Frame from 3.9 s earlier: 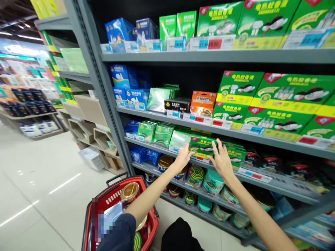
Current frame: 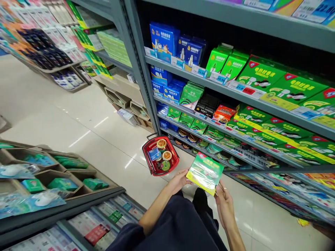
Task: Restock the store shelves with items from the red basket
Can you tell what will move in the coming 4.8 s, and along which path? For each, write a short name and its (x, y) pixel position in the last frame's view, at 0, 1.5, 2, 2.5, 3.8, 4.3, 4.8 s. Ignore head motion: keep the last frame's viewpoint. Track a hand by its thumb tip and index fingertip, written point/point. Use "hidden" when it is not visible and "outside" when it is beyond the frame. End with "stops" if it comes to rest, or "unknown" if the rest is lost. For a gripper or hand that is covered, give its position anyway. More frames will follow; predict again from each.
green and yellow mosquito coil box: (205, 173) (209, 173) (220, 174) (213, 173) (206, 170) (204, 168) (206, 164)
left hand: (188, 171)/(193, 172) (202, 172)/(197, 168) (212, 148)/(209, 143) (213, 136)/(212, 130) (210, 134)/(208, 124) (214, 143)/(221, 143) (221, 142)/(230, 138)
right hand: (217, 186)/(217, 178) (219, 181)/(216, 176) (227, 178)/(226, 178) (219, 176)/(219, 175) (211, 175)/(211, 172) (209, 174)/(207, 169) (211, 168)/(209, 164)

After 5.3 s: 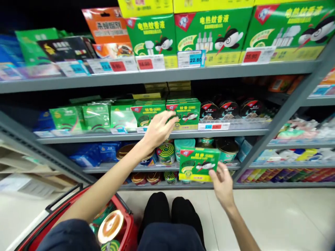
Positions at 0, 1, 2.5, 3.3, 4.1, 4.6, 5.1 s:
green and yellow mosquito coil box: (199, 165) (191, 112) (189, 110) stops
left hand: (174, 125)/(180, 119) (173, 120)/(173, 115) (175, 123)/(172, 112) (173, 122)/(169, 110) (170, 122)/(168, 110) (171, 122)/(168, 108) (175, 119)/(167, 97)
right hand: (210, 169)/(214, 162) (196, 120)/(204, 107) (193, 122)/(201, 106) (191, 124)/(200, 108) (192, 124)/(197, 111) (193, 123)/(198, 113) (195, 119)/(197, 113)

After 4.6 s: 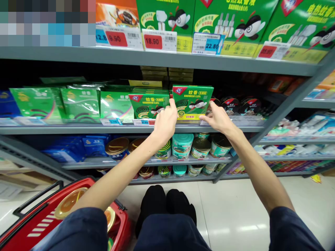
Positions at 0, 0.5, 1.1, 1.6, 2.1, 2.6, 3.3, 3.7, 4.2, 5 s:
green and yellow mosquito coil box: (192, 102) (192, 105) (189, 107) stops
left hand: (174, 114)/(172, 99) (179, 111)/(173, 86) (174, 110)/(177, 93) (172, 103)/(174, 94) (168, 103)/(172, 90) (147, 119)/(149, 105) (151, 123)/(154, 119) (151, 122)/(153, 117) (135, 120)/(139, 120) (153, 119)/(155, 117)
right hand: (196, 117)/(201, 107) (199, 113)/(201, 107) (197, 110)/(200, 92) (198, 109)/(203, 97) (201, 112)/(204, 103) (202, 133)/(201, 121) (188, 127)/(185, 119) (190, 129)/(186, 120) (185, 130)/(181, 123) (164, 125)/(162, 116)

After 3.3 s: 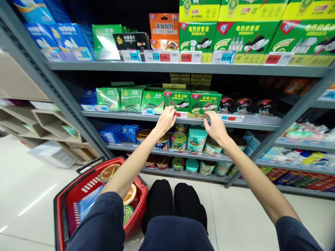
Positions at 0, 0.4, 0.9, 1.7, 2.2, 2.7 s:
left hand: (175, 115)/(178, 113) (176, 115)/(177, 111) (164, 112)/(167, 113) (177, 113)/(178, 112) stops
right hand: (205, 119)/(202, 114) (206, 122)/(203, 115) (202, 122)/(198, 117) (185, 117)/(184, 111) (187, 113)/(186, 112) (187, 112)/(187, 112)

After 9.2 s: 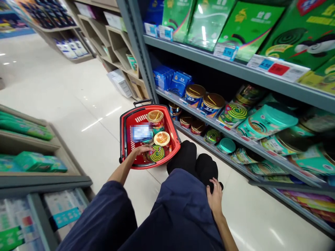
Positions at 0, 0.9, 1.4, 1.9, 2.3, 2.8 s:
round green mosquito coil tub with spiral lid: (156, 153) (241, 140) (244, 132) (259, 115) (264, 116) (234, 136)
left hand: (159, 150)/(154, 150) (221, 117)/(228, 132) (230, 117)/(239, 114) (245, 106)/(247, 107) (252, 111)/(251, 111) (236, 138)/(219, 121)
right hand: (209, 187)/(209, 181) (273, 159)/(257, 129) (287, 142)/(262, 125) (294, 129)/(261, 120) (291, 131)/(262, 121) (247, 144)/(238, 133)

